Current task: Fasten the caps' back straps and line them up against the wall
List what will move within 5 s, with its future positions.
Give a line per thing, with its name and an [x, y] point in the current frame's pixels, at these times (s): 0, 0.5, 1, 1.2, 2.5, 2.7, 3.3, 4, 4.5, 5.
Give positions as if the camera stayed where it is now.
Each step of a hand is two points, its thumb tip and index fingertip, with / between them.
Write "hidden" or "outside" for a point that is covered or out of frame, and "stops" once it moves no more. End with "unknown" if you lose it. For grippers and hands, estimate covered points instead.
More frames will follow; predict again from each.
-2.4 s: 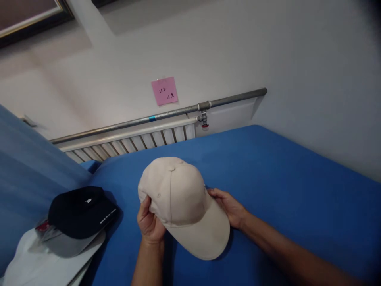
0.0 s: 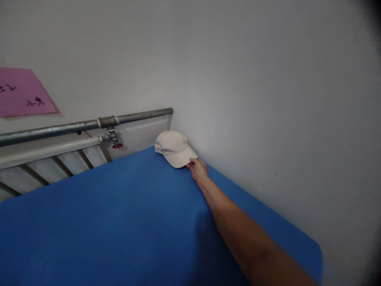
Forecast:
right hand: [193, 153]/[191, 153] [192, 166]/[194, 158] [151, 235]/[141, 236] [124, 275]/[114, 280] [125, 269]/[118, 278] [128, 253]/[124, 238] [129, 276]/[124, 275] outside unknown

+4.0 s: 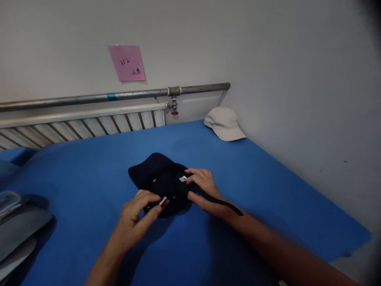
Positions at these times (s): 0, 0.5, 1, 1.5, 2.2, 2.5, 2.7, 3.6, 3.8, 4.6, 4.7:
navy baseball cap: [164, 183] [149, 193] [154, 192] [153, 194] stops
left hand: [161, 209]/[164, 202] [137, 200]/[138, 200] [142, 200]/[143, 201] [141, 216]/[144, 216] [147, 208]/[148, 210] [146, 207]/[147, 209] [142, 204]/[142, 203] [139, 199]/[140, 198] [140, 200]/[141, 197] [142, 200]/[143, 198] [143, 201]/[143, 198]
right hand: [189, 191]/[187, 185] [154, 210]/[154, 207] [164, 175]/[165, 174] [166, 195]/[160, 195] [149, 207]/[150, 203] [154, 203]/[153, 205] [155, 195]/[153, 196] [152, 201]/[152, 203] [152, 201]/[152, 203] stops

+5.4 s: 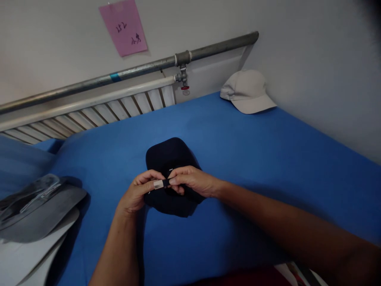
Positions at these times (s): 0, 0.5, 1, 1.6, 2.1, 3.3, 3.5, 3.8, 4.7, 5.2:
left hand: [160, 181]/[162, 178] [162, 180]/[162, 178] [162, 179]/[162, 176] [163, 178]/[163, 176] [164, 180]/[163, 178] [167, 188]/[166, 187] [167, 187]/[164, 186] [169, 187]/[165, 186] [166, 182]/[163, 181] [148, 172]/[158, 183]
right hand: [170, 182]/[170, 186] [169, 182]/[170, 185] [168, 180]/[170, 184] [170, 176]/[172, 179] [174, 179]/[171, 176] [175, 191]/[173, 185] [176, 189]/[174, 183] [176, 190]/[174, 184] [174, 187]/[173, 182] [179, 184]/[176, 178]

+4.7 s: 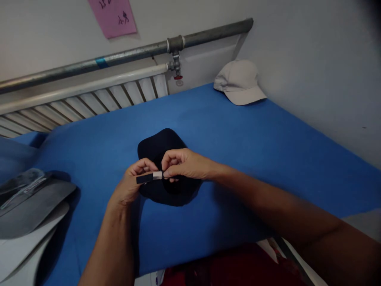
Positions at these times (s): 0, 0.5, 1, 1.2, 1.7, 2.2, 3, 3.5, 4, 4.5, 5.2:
left hand: [158, 171]/[155, 170] [138, 161]/[150, 173] [147, 173]/[146, 180] [146, 176]/[144, 184] [143, 179]/[140, 185] [148, 183]/[143, 188] [150, 178]/[147, 184] [155, 188]/[157, 180] [154, 178]/[156, 169] [152, 171]/[152, 165] [156, 185]/[162, 181]
right hand: [165, 175]/[165, 170] [171, 173]/[167, 167] [160, 189]/[159, 180] [159, 185]/[159, 181] [163, 184]/[164, 180] [163, 184]/[166, 183] [158, 188]/[156, 179] [160, 178]/[162, 175] [163, 173]/[166, 168] [163, 170]/[164, 173] [162, 182]/[163, 185]

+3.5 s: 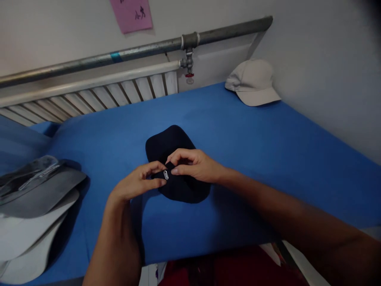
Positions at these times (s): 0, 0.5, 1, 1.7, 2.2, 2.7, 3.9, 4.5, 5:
left hand: [165, 181]/[167, 174] [164, 172]/[167, 163] [163, 165]/[163, 159] [167, 179]/[173, 175] [166, 166]/[164, 158] [168, 169]/[165, 161] [169, 169]/[167, 162] [169, 172]/[166, 164] [167, 170]/[163, 164]
right hand: [172, 172]/[174, 169] [175, 167]/[178, 163] [175, 165]/[175, 167] [175, 175]/[175, 179] [177, 167]/[181, 170] [176, 172]/[181, 177] [175, 171]/[176, 173] [179, 171]/[174, 164] [176, 171]/[177, 171]

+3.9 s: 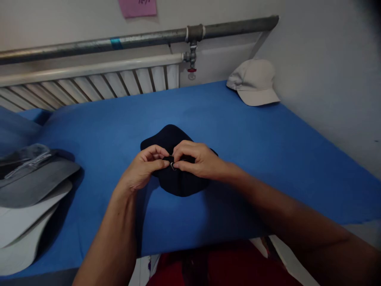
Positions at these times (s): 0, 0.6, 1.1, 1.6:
left hand: [170, 162]/[167, 155] [170, 165]/[166, 157] [168, 163]/[164, 156] [173, 166]/[175, 159]
right hand: [176, 164]/[177, 166] [180, 164]/[175, 158] [176, 164]/[177, 164] [186, 159]/[186, 158]

